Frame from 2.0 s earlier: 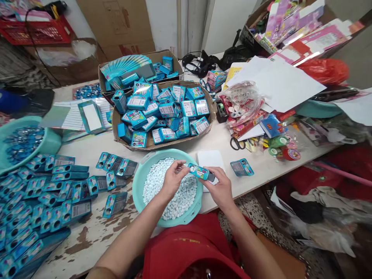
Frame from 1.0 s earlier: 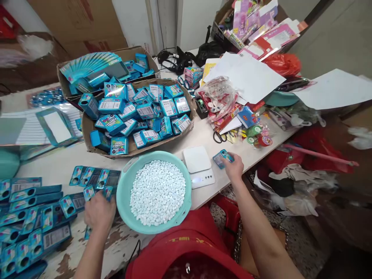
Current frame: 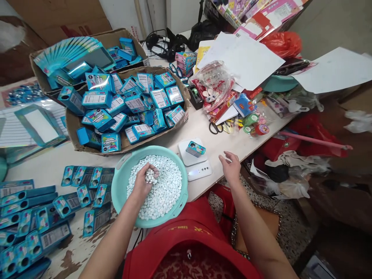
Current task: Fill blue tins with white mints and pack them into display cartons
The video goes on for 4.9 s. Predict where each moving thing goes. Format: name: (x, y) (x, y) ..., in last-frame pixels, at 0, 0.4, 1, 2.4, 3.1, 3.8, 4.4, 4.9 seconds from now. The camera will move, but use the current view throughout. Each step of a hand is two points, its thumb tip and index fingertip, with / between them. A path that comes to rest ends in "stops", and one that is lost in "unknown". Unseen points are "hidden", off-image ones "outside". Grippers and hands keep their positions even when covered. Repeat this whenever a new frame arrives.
blue mint tin: (195, 150) (195, 150) (176, 168) (194, 150) (194, 149) (194, 149) (167, 179) (103, 218)
left hand: (149, 163)/(151, 168) (152, 160)/(151, 161) (145, 150)/(151, 163) (157, 173)/(157, 172) (163, 171)/(164, 170) (165, 181)/(166, 179) (157, 184)/(161, 170) (103, 223)/(99, 220)
right hand: (220, 155)/(223, 152) (207, 147)/(207, 143) (171, 173)/(176, 164) (190, 151)/(197, 146) (218, 162)/(220, 160) (206, 155)/(209, 151) (163, 184)/(164, 169) (154, 122)/(161, 114)

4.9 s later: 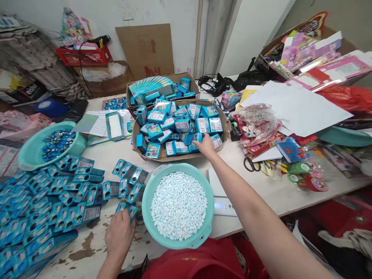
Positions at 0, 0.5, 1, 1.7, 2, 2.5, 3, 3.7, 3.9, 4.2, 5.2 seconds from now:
blue mint tin: (197, 141) (211, 163) (225, 196) (186, 196) (205, 197) (195, 199) stops
left hand: (130, 217)/(127, 213) (168, 196)/(164, 188) (189, 186)/(186, 187) (182, 183)/(181, 182) (178, 176)/(181, 181) (183, 172)/(182, 175) (187, 172)/(185, 172) (188, 173)/(186, 175) (188, 174)/(186, 177) (193, 177)/(191, 183) (182, 182)/(180, 186)
right hand: (195, 142)/(202, 136) (210, 168)/(215, 159) (231, 191)/(224, 178) (181, 206)/(186, 185) (203, 200)/(207, 189) (191, 201)/(195, 193) (190, 201)/(193, 191) (190, 201)/(194, 192) (190, 201)/(193, 192) (191, 200)/(194, 191) (194, 201)/(197, 193)

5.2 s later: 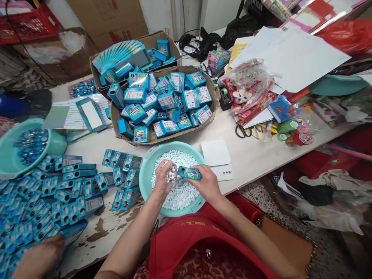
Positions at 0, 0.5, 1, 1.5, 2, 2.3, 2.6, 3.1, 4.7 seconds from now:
blue mint tin: (189, 174) (186, 175) (187, 176) (188, 174) (187, 173) (193, 172) (206, 159) (224, 147) (223, 148)
blue mint tin: (169, 126) (169, 126) (169, 126) (169, 126) (169, 126) (169, 126) (169, 126) (166, 125) (217, 198)
left hand: (172, 162)/(171, 166) (169, 156)/(169, 159) (172, 153)/(171, 161) (175, 152)/(175, 159) (173, 151)/(174, 160) (171, 154)/(171, 159) (171, 144)/(171, 142) (168, 126)/(157, 118) (196, 169)/(193, 169)
right hand: (188, 177)/(190, 169) (184, 180)/(185, 171) (183, 179)/(186, 171) (185, 177)/(188, 169) (183, 177)/(186, 168) (189, 177)/(193, 167) (204, 164)/(209, 155) (227, 149)/(235, 144) (217, 180)/(212, 181)

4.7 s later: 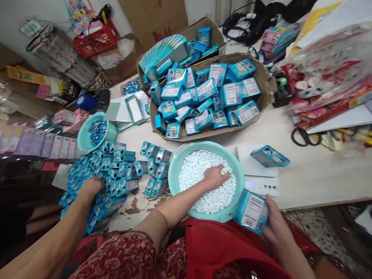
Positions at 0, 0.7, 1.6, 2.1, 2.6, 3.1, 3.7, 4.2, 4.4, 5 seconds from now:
blue mint tin: (252, 212) (235, 211) (223, 182) (222, 182) (222, 181) (222, 179) (238, 187) (227, 183) (220, 181) (218, 181)
left hand: (228, 173)/(224, 171) (214, 160)/(216, 164) (215, 156)/(213, 158) (216, 154)/(213, 160) (216, 152)/(213, 160) (218, 153)/(217, 158) (222, 168)/(221, 165) (206, 163)/(202, 169) (203, 159)/(201, 163) (208, 155)/(206, 159)
right hand: (256, 192)/(248, 191) (233, 211)/(236, 200) (216, 183)/(220, 174) (214, 182)/(219, 173) (214, 182)/(219, 173) (215, 182)/(219, 173) (231, 191)/(238, 179) (222, 186)/(228, 176) (215, 184)/(220, 174) (211, 182)/(215, 172)

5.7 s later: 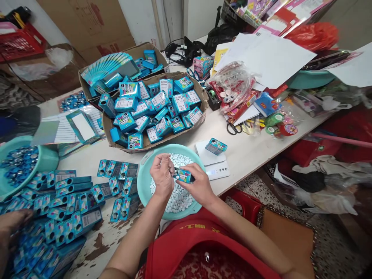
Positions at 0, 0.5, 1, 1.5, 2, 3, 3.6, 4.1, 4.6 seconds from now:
blue mint tin: (216, 146) (216, 146) (216, 146) (214, 144) (193, 169) (215, 148) stops
blue mint tin: (183, 175) (187, 178) (246, 150) stops
blue mint tin: (164, 126) (164, 126) (164, 126) (164, 126) (164, 126) (164, 126) (155, 128) (148, 130) (193, 169)
left hand: (168, 153)/(169, 157) (167, 152)/(166, 156) (177, 168)/(178, 168) (180, 159)/(180, 161) unknown
right hand: (177, 180)/(178, 169) (185, 184)/(188, 171) (245, 149)/(252, 148) (215, 148)/(219, 145) (193, 172)/(194, 164) (216, 152)/(221, 148) (205, 173)/(206, 166) (188, 183)/(187, 176) (189, 178)/(195, 164)

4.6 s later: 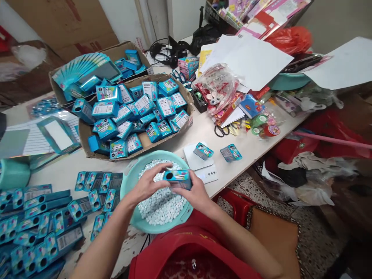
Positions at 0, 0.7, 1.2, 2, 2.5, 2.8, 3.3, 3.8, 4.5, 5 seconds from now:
blue mint tin: (177, 179) (183, 184) (170, 190) (171, 185) (173, 187) (173, 186) (175, 189) (176, 183) (168, 187) (170, 187)
left hand: (166, 177)/(167, 165) (167, 176)/(165, 179) (152, 171)/(152, 171) (155, 166)/(155, 170) (157, 166)/(158, 169) (159, 167)/(160, 169) (151, 163)/(155, 165) (172, 183)/(170, 182) (150, 169)/(148, 171) (153, 167)/(149, 169)
right hand: (174, 189)/(180, 173) (179, 189)/(184, 179) (168, 194)/(169, 185) (166, 191)/(169, 181) (169, 191)/(170, 181) (169, 190)/(171, 181) (171, 192)/(174, 181) (172, 188)/(177, 177) (166, 191)/(167, 182) (166, 192)/(168, 182)

